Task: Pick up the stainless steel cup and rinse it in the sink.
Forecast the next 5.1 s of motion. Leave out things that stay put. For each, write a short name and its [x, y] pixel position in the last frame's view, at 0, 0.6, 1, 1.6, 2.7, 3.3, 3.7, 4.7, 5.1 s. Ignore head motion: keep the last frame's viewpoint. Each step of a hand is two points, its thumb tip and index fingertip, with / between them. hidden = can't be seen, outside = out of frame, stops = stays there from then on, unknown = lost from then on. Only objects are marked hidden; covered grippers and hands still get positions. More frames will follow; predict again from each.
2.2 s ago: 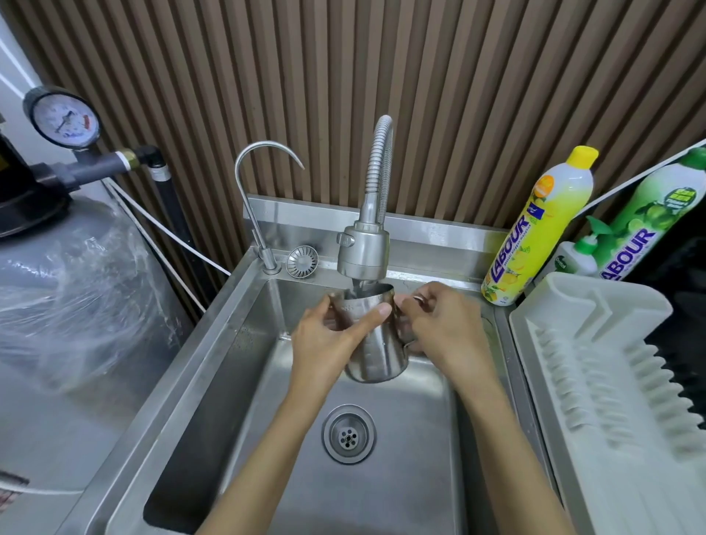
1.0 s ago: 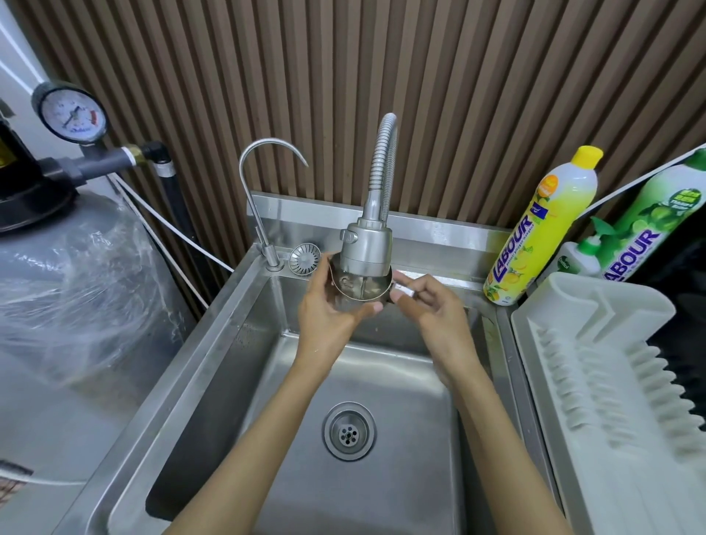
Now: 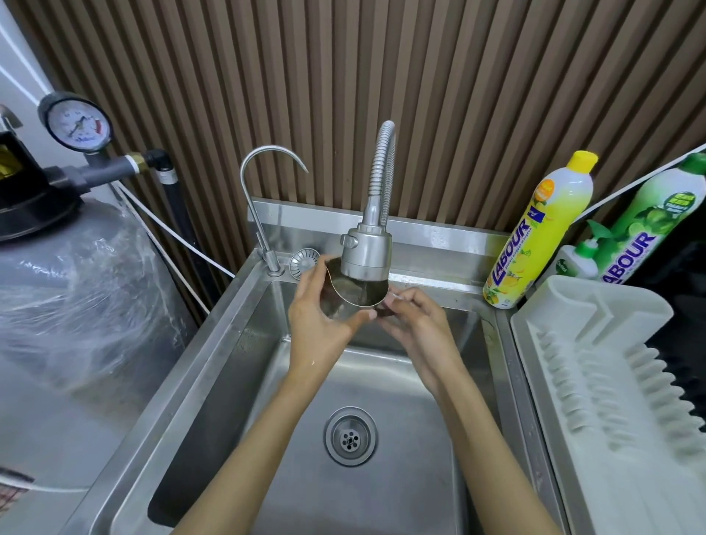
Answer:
stainless steel cup: [354, 289] [366, 290] [350, 325] [349, 284] [358, 327] [346, 289] [384, 323] [371, 290] [332, 280]
left hand: [385, 313]/[349, 254] [395, 317]/[367, 276] [386, 311]/[338, 285] [377, 301]/[344, 245] [386, 305]/[351, 296] [379, 309]/[342, 255] [395, 315]/[378, 300] [389, 311]/[366, 268] [371, 299]/[333, 256]
right hand: [383, 299]/[395, 309] [397, 289]/[407, 297] [382, 300]/[390, 319] [380, 294]/[382, 305] [383, 290]/[395, 310] [377, 302]/[373, 314] [405, 280]/[418, 292] [400, 280]/[412, 292] [366, 293]/[372, 307]

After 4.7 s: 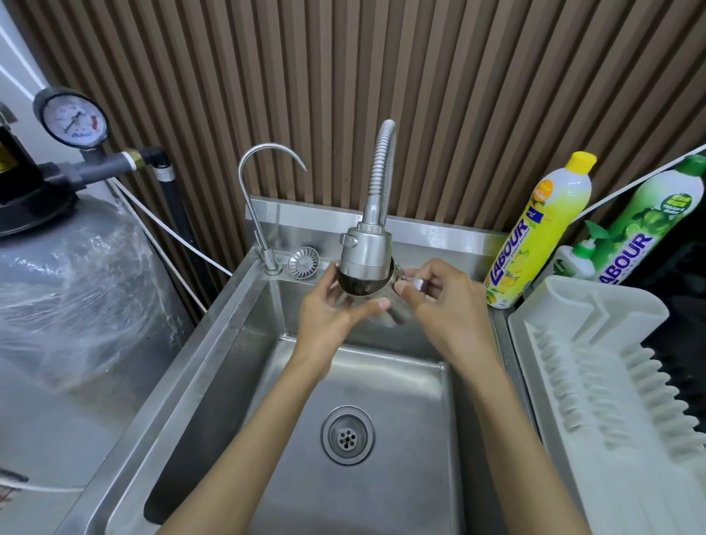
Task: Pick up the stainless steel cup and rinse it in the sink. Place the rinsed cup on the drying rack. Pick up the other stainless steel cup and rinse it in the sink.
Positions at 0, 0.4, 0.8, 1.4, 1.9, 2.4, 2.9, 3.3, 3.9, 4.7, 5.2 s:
stainless steel cup: [370, 289] [331, 279] [363, 309] [347, 310] [397, 320] [661, 364] [630, 384] [632, 392] stops
stainless steel cup: hidden hidden hidden hidden outside outside outside outside outside outside [382, 310]
left hand: [388, 311]/[365, 267] [370, 298]/[332, 255] [357, 342]/[364, 326] [338, 288]/[362, 301] [419, 360]/[398, 288] [618, 359]/[630, 319] [602, 387]/[627, 351] outside outside outside [410, 345]/[385, 294]
right hand: [400, 279]/[411, 291] [364, 292]/[370, 306] [376, 300]/[376, 288] [360, 334]/[343, 326] [378, 316]/[413, 278] [642, 367]/[675, 328] [624, 393]/[638, 350] outside outside outside [419, 324]/[435, 338]

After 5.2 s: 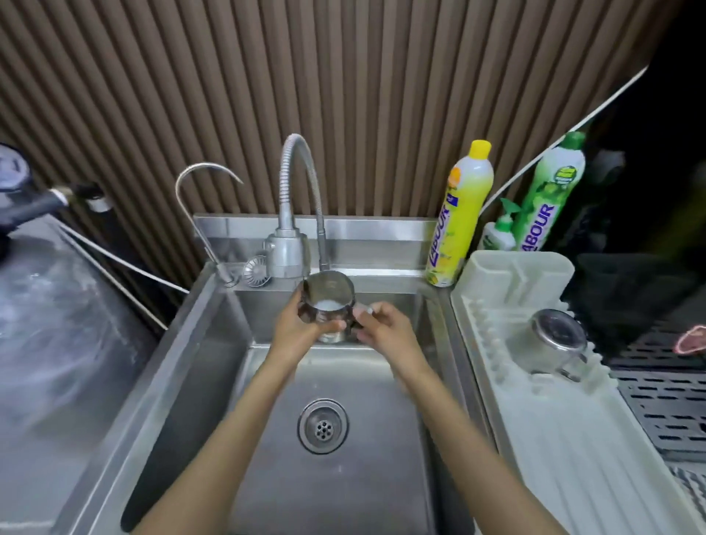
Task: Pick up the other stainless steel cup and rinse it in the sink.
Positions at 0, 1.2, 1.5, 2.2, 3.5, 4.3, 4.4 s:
stainless steel cup: [329, 303] [326, 315] [305, 287] [302, 291] [320, 313] [321, 313] [310, 297]
left hand: [348, 330]/[325, 289] [334, 310]/[306, 297] [317, 305]/[272, 256] [308, 309]/[276, 259] [330, 318]/[304, 306] [332, 317]/[311, 302] [330, 313]/[303, 280]
right hand: [352, 310]/[365, 320] [337, 285]/[348, 290] [318, 294]/[324, 300] [314, 300]/[323, 307] [328, 294]/[337, 294] stops

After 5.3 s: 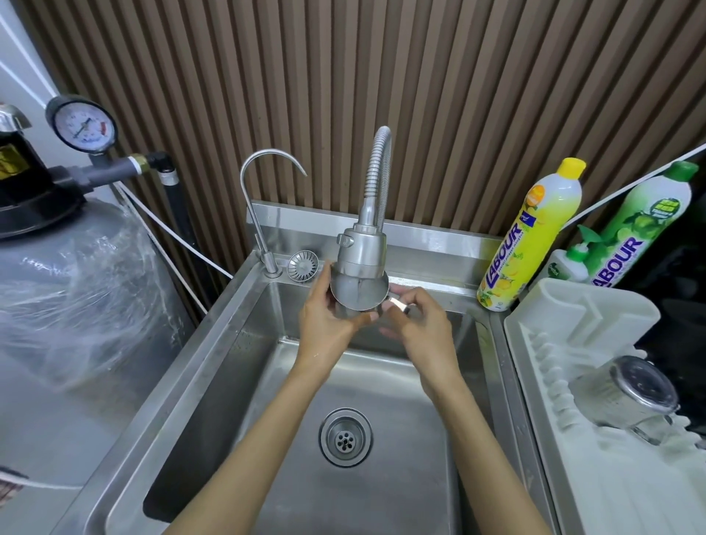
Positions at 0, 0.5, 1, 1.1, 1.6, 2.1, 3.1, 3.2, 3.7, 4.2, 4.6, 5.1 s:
stainless steel cup: [359, 292] [361, 333] [346, 289] [344, 291] [376, 321] [346, 297] [372, 332] [384, 322] [355, 301] [373, 304] [347, 308] [367, 297]
left hand: [388, 317]/[350, 263] [386, 308]/[350, 307] [372, 311]/[341, 258] [360, 312]/[334, 255] [387, 306]/[370, 303] [378, 306]/[329, 266] [387, 301]/[363, 305] [398, 307]/[379, 305] [391, 312]/[333, 264] [397, 315]/[372, 295] [384, 306]/[330, 271] [392, 314]/[365, 280]
right hand: [385, 301]/[395, 312] [388, 294]/[396, 305] [371, 303]/[366, 306] [361, 313]/[356, 319] [401, 278]/[409, 283] [370, 305]/[367, 319] [395, 288]/[402, 306] [404, 280]/[411, 288] [381, 310]/[379, 319] [403, 293]/[402, 297] [376, 310]/[373, 321] [399, 292]/[404, 299]

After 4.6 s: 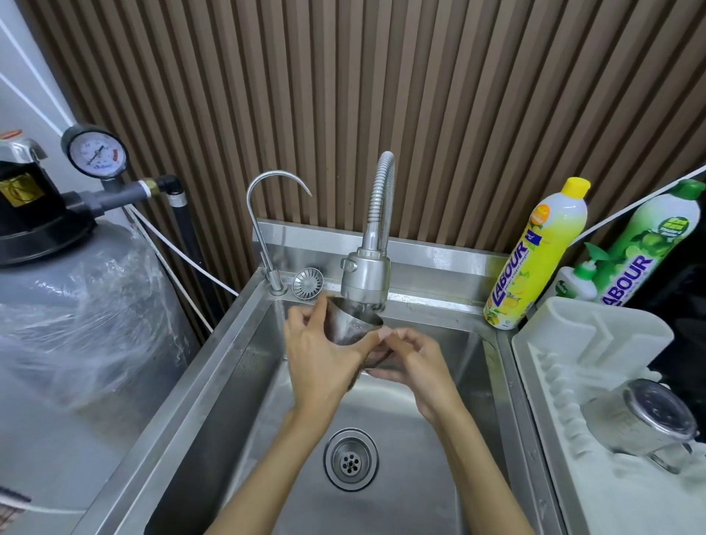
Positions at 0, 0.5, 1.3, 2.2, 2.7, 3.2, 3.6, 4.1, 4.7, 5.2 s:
stainless steel cup: [351, 330] [371, 319] [376, 318] [370, 311] [360, 347] [358, 309] [369, 360] [355, 307] [371, 325] [368, 319]
left hand: [388, 329]/[334, 292] [397, 337]/[369, 301] [393, 340]/[370, 298] [392, 335]/[364, 286] [392, 321]/[355, 309] [386, 331]/[357, 271] [379, 334]/[362, 327] [383, 330]/[355, 277] [367, 368]/[355, 344] [355, 368]/[344, 347]
right hand: [380, 332]/[378, 344] [404, 314]/[408, 322] [405, 311]/[412, 321] [400, 309]/[411, 318] [389, 317]/[396, 331] [385, 313]/[394, 321] [386, 319]/[395, 333] [385, 315]/[392, 324] [373, 333]/[362, 316] [383, 319]/[377, 311]

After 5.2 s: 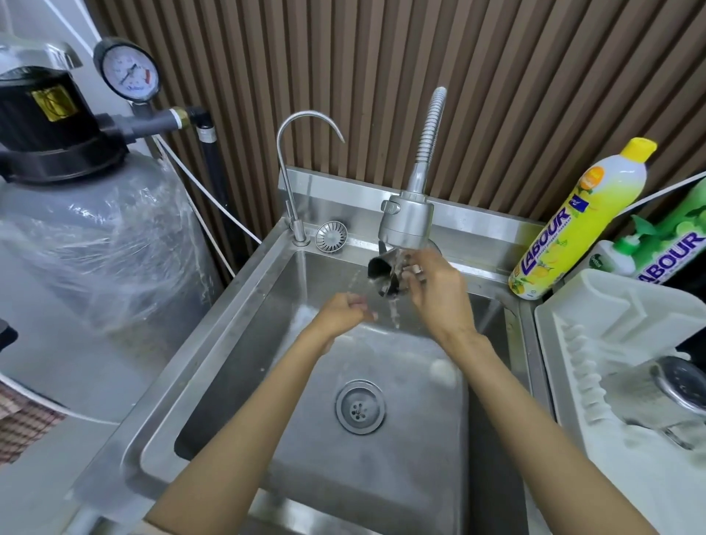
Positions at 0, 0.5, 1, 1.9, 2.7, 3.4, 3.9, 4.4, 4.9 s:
stainless steel cup: [397, 271] [391, 281] [404, 288] [397, 262] [384, 267] [401, 263] [391, 294] [396, 261] [403, 308]
left hand: [378, 319]/[367, 300] [400, 310]/[382, 251] [429, 308]/[393, 271] [423, 286]/[391, 222] [412, 287]/[373, 233] [428, 281]/[379, 240] [429, 288]/[371, 247] [419, 288]/[398, 224] [431, 282]/[401, 279]
right hand: [413, 273]/[407, 264] [423, 291]/[429, 300] [432, 272]/[440, 279] [428, 268]/[441, 276] [417, 271]/[432, 278] [434, 260]/[442, 262] [423, 282]/[425, 296] [421, 276]/[433, 285] [432, 273]/[439, 290]

